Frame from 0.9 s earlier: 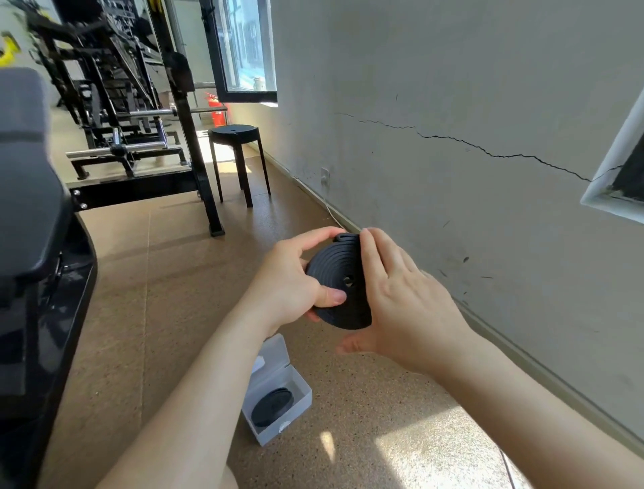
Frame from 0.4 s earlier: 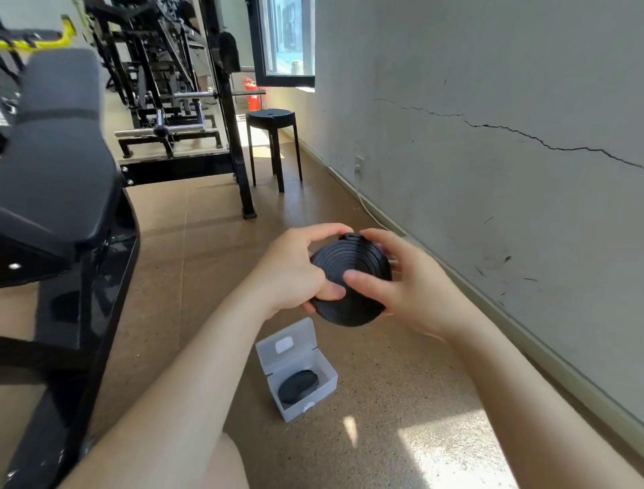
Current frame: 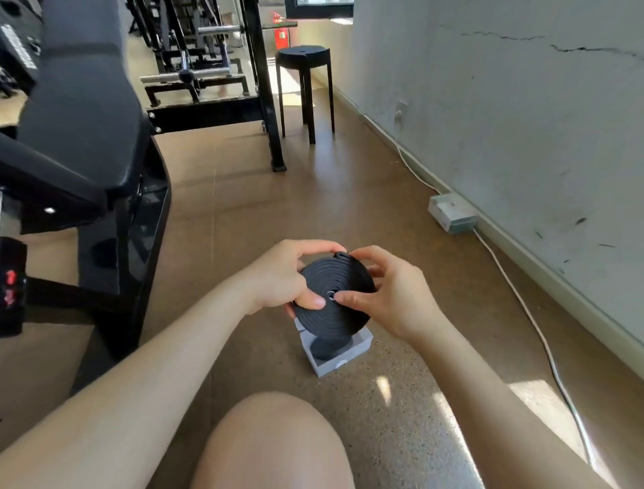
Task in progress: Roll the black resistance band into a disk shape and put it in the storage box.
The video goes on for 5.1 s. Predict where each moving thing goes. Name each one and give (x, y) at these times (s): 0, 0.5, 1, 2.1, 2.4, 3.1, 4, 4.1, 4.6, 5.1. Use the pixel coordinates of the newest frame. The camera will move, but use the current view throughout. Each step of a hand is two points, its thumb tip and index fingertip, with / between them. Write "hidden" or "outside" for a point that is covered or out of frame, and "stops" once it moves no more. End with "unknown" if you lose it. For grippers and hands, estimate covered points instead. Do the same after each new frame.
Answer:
rolled black resistance band: (332, 295) (328, 343) (331, 343) (333, 340) (337, 338) (341, 336) hidden hidden hidden hidden
translucent plastic storage box with red-bordered label: (336, 352) (336, 352) (336, 352) (336, 352) (336, 352) (336, 352) (336, 304) (336, 303) (332, 339) (325, 340)
left hand: (318, 305)/(348, 254) (327, 351)/(333, 315) (332, 347)/(333, 328) (321, 342)/(326, 340) (322, 340)/(326, 338) (338, 343)/(339, 328) (341, 364)/(328, 334) (339, 360)/(329, 332) (326, 384)/(316, 364) (323, 366)/(328, 356)
right hand: (334, 297)/(344, 262) (323, 381)/(336, 315) (332, 370)/(334, 332) (322, 349)/(345, 322) (328, 344)/(348, 327) (342, 345)/(352, 332) (349, 349)/(370, 330) (350, 347)/(369, 327) (350, 368)/(351, 344) (350, 363)/(352, 348)

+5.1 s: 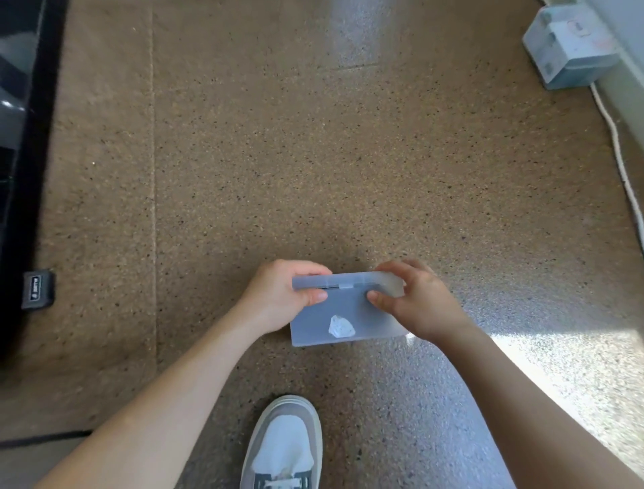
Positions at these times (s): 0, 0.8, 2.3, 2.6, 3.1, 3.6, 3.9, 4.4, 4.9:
translucent plastic storage box with red-bordered label: (344, 309) (347, 307) (350, 312) (348, 309) (352, 280) (338, 289) (339, 301) (585, 209) outside
left hand: (323, 294)/(333, 280) (357, 343)/(334, 266) (345, 304)/(344, 268) (353, 343)/(338, 267) (329, 320)/(348, 261) (303, 289)/(288, 264) (303, 296)/(300, 292) (581, 59)/(514, 108) outside
right hand: (369, 292)/(373, 266) (347, 287)/(353, 269) (356, 352)/(354, 265) (366, 339)/(352, 265) (372, 330)/(375, 262) (376, 305)/(395, 270) (371, 329)/(392, 287) outside outside

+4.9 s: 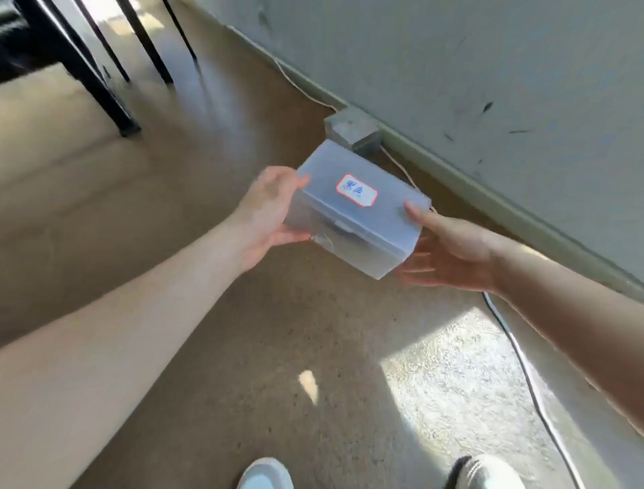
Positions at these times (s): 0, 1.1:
translucent plastic storage box with red-bordered label: (354, 209) (345, 97)
left hand: (305, 181)/(304, 181) (351, 104)/(352, 108)
right hand: (399, 209)/(385, 228) (360, 104)/(364, 104)

